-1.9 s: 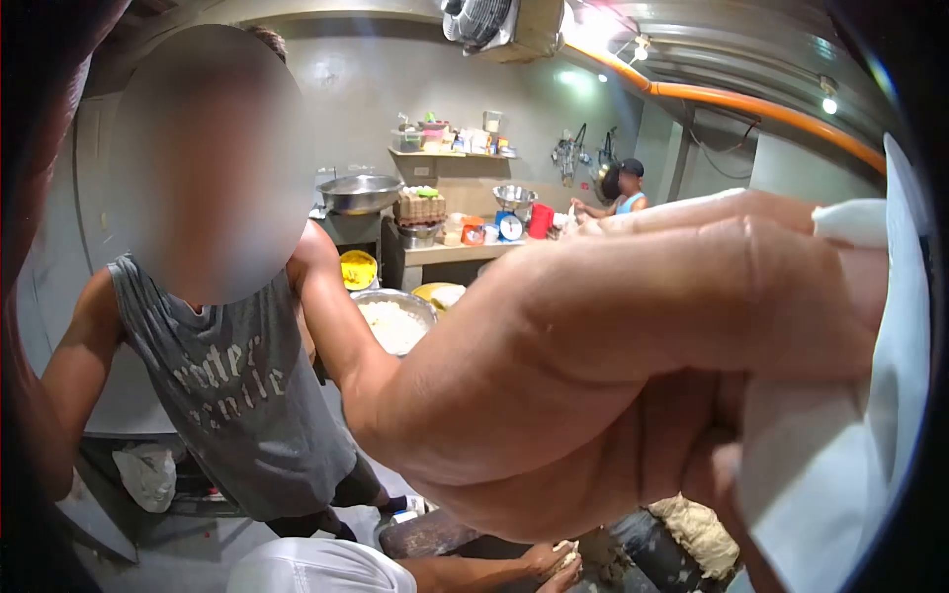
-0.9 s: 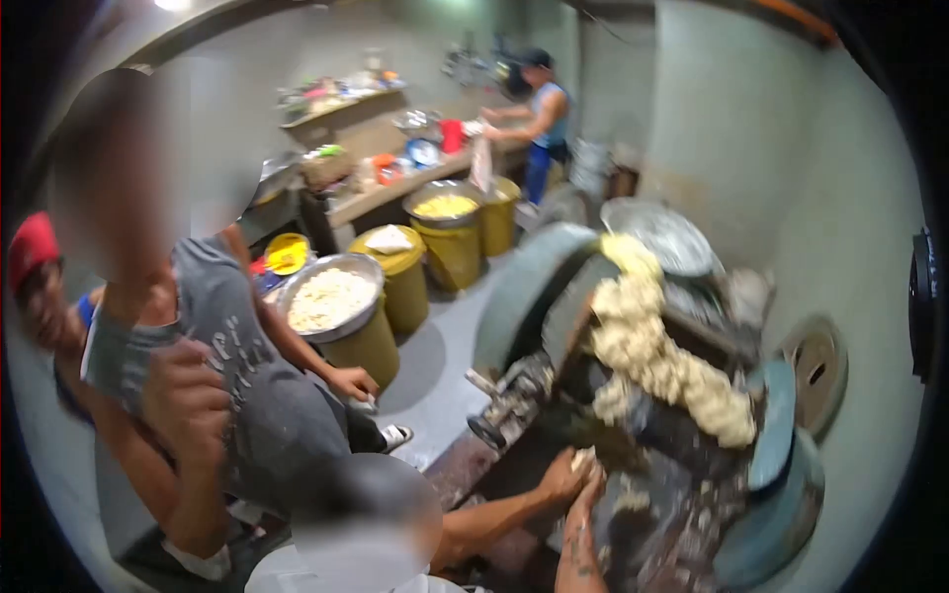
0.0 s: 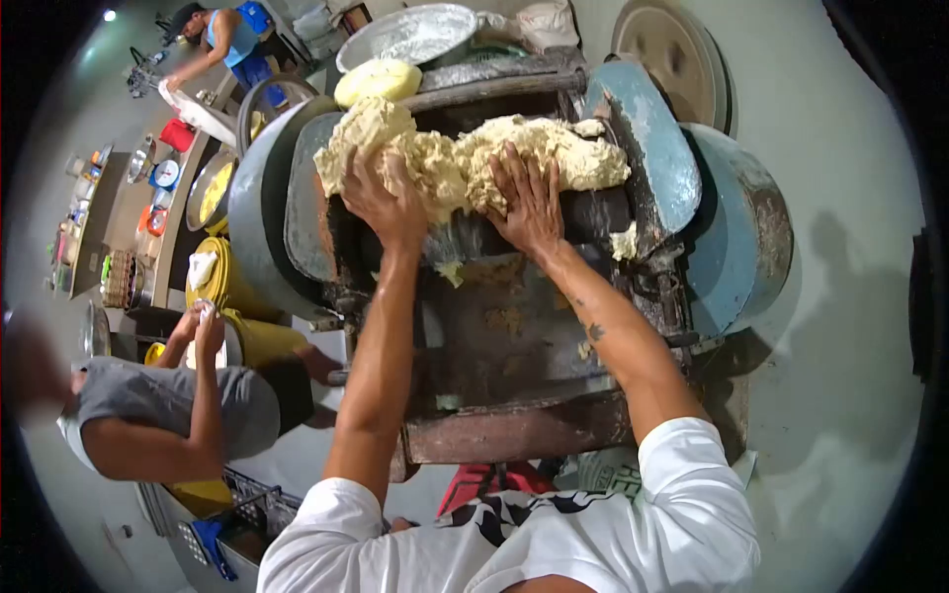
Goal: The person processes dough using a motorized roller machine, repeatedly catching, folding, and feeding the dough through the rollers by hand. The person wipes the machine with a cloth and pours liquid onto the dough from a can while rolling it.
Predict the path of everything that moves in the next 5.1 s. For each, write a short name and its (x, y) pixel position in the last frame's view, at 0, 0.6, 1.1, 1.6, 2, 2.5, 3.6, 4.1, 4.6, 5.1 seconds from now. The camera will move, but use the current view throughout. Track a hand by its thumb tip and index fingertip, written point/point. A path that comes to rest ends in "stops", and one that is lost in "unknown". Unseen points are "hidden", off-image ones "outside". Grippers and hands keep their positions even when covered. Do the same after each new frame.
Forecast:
large mass of pale dough: (460, 160) (463, 171) (463, 171) (449, 176) (461, 179) (475, 134) (491, 228) (471, 226) (482, 236) (484, 213)
left hand: (398, 160)/(379, 149) (440, 280)/(448, 285) (446, 283)/(451, 283) (446, 286)/(449, 278) (476, 306)/(485, 306) (455, 279)/(473, 277) (452, 114)/(478, 127) (465, 72)/(486, 105) (458, 162)/(445, 159) (462, 90)/(445, 103)
right hand: (479, 208)/(493, 157) (519, 268)/(514, 265) (519, 249)/(530, 241) (512, 283)/(516, 266) (556, 306)/(547, 314) (563, 278)/(542, 277) (526, 144)/(529, 144) (487, 197)/(530, 159) (501, 154)/(509, 129) (474, 131)/(507, 89)

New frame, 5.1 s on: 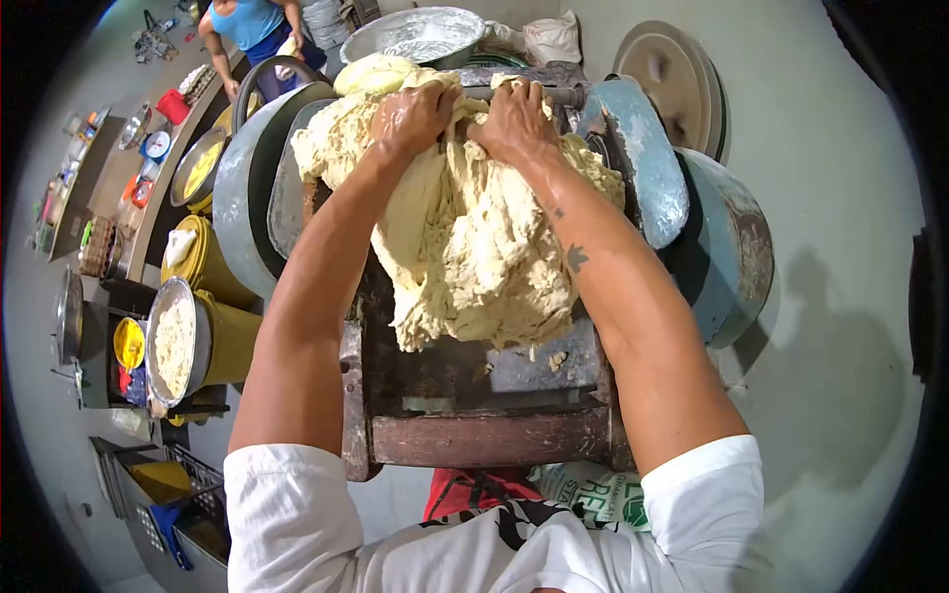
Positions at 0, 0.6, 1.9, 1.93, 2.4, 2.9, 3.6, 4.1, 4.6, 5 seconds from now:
large mass of pale dough: (467, 215) (469, 207) (499, 189) (481, 185) (466, 182) (487, 169) (476, 165) (480, 168) (474, 162) (471, 180)
open tin can: (659, 411) (659, 411) (659, 411) (659, 411) (659, 411) (659, 411) (654, 416) (650, 420) (649, 413) (622, 425)
left hand: (461, 88)/(443, 100) (434, 69)/(418, 65) (500, 127)/(489, 75) (495, 124)/(485, 74) (472, 105)/(466, 63) (522, 239)/(528, 142) (480, 220)/(476, 165) (485, 222)/(475, 167) (496, 255)/(469, 199) (406, 276)/(387, 203)
right hand: (468, 131)/(506, 93) (503, 112)/(512, 88) (654, 284)/(663, 259) (645, 289)/(663, 261) (547, 234)/(578, 191) (560, 215)/(603, 183) (617, 263)/(642, 207) (647, 444)/(656, 426) (645, 442)/(646, 435) (624, 457)/(628, 451)

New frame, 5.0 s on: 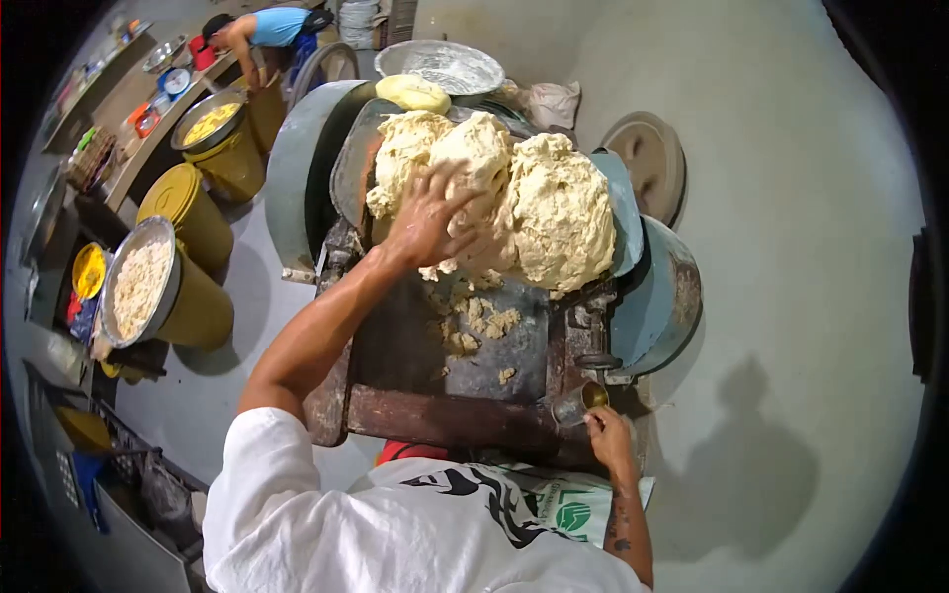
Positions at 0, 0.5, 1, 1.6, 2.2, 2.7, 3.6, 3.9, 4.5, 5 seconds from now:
open tin can: (581, 403) (587, 371) (598, 401) (591, 404) (591, 404) (591, 404) (599, 413) (602, 416) (598, 428) (598, 428)
dark metal adjustment handwheel: (598, 362) (598, 362) (598, 362) (594, 355) (599, 338) (601, 337) (610, 367) (610, 367) (603, 358) (592, 365)
left hand: (472, 235)/(483, 181) (480, 183)/(465, 120) (368, 299)/(383, 307) (314, 300)/(326, 304) (352, 299)/(340, 314) (348, 290)/(339, 301) (317, 295)/(337, 302) (315, 296)/(338, 303) stops
right hand: (589, 418)/(591, 415) (596, 388)/(597, 383) (594, 420)/(598, 411) (580, 354)/(609, 339) (588, 341)/(594, 337) (597, 317)/(598, 331) (589, 392)/(626, 381) (593, 419)/(621, 403) (593, 342)/(625, 351) (618, 351)/(593, 350)

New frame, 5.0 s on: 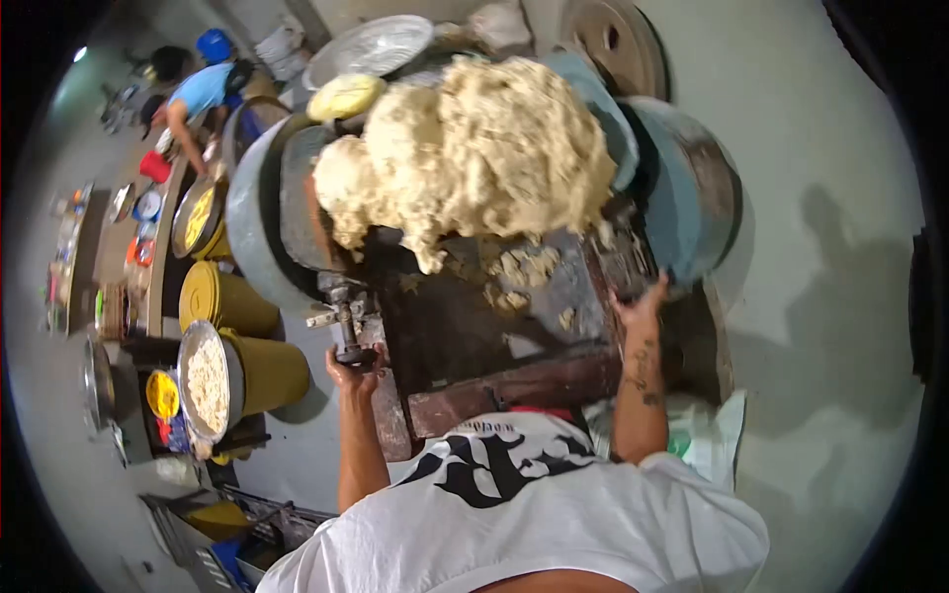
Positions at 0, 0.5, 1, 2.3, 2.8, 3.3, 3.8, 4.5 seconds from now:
red cloth: hidden hidden hidden hidden (673, 418) (636, 384) (622, 411) (580, 476)
left hand: (333, 345)/(354, 346) (342, 341)/(346, 344) (369, 348)/(371, 356) (334, 343)/(354, 342) (504, 375)/(507, 376) (508, 421)/(515, 382) (520, 421)/(512, 385) (531, 494)/(529, 488)
right hand: (659, 269)/(634, 274) (657, 267)/(631, 273) (624, 276)/(655, 269) (649, 265)/(641, 269) (567, 378)/(553, 377) (623, 384)/(619, 387) (634, 371)/(631, 372) (602, 472)/(600, 468)

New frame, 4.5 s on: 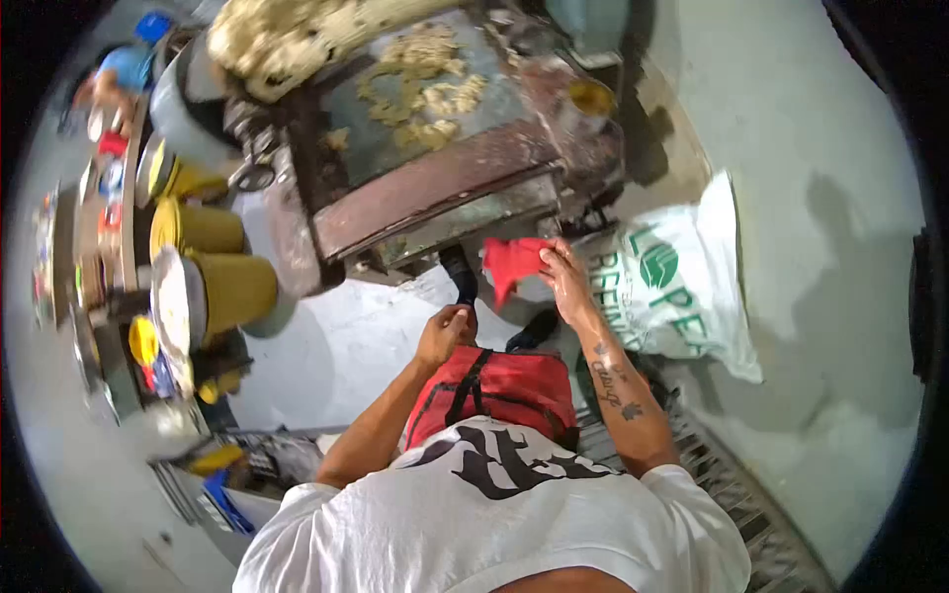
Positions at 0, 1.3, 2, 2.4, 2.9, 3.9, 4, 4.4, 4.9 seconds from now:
red cloth: (513, 262) (251, 149) (226, 153) (247, 148) (236, 142) (220, 146) (166, 129) outside (543, 3)
dark metal adjustment handwheel: (252, 178) (264, 181) (258, 186) (268, 186) (268, 188) (258, 180) (235, 159) (253, 177) (253, 177)
dark metal adjustment handwheel: (541, 30) (541, 30) (541, 30) (528, 19) (535, 36) (527, 20) (524, 14) (532, 1) outside
left hand: (465, 314)/(466, 311) (219, 170)/(238, 154) (209, 175)/(234, 164) (230, 174)/(237, 161) (215, 166)/(241, 158) (213, 162)/(218, 171) (187, 131)/(191, 136) outside (505, 12)/outside
right hand: (543, 252)/(540, 250) outside outside (494, 13)/outside (538, 10)/(535, 24) (504, 4)/(553, 20) (484, 26)/(507, 42) outside outside

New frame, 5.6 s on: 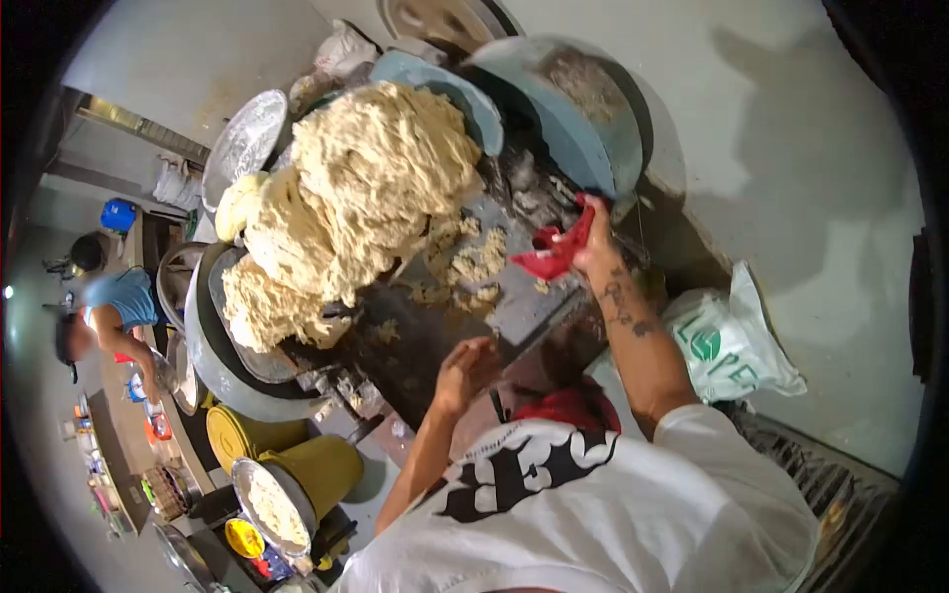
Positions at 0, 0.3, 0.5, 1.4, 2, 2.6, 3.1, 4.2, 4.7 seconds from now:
red cloth: (559, 248) (567, 234) (561, 245) (389, 451) (595, 405) (750, 318) (718, 346) (731, 345) (731, 345)
left hand: (477, 352)/(490, 350) (437, 367)/(449, 363) (427, 386)/(440, 381) (394, 442)/(388, 417) (388, 432)/(396, 407) (530, 385)/(524, 371) (537, 433)/(524, 428) (424, 323)/(417, 315) (409, 295)/(400, 290)
right hand: (589, 198)/(576, 202) (556, 227)/(600, 206) (567, 217)/(584, 205) (434, 474)/(426, 456) (590, 422)/(616, 355) (744, 324)/(756, 317) (717, 327)/(721, 320) (468, 310)/(474, 265) (424, 228)/(432, 201)

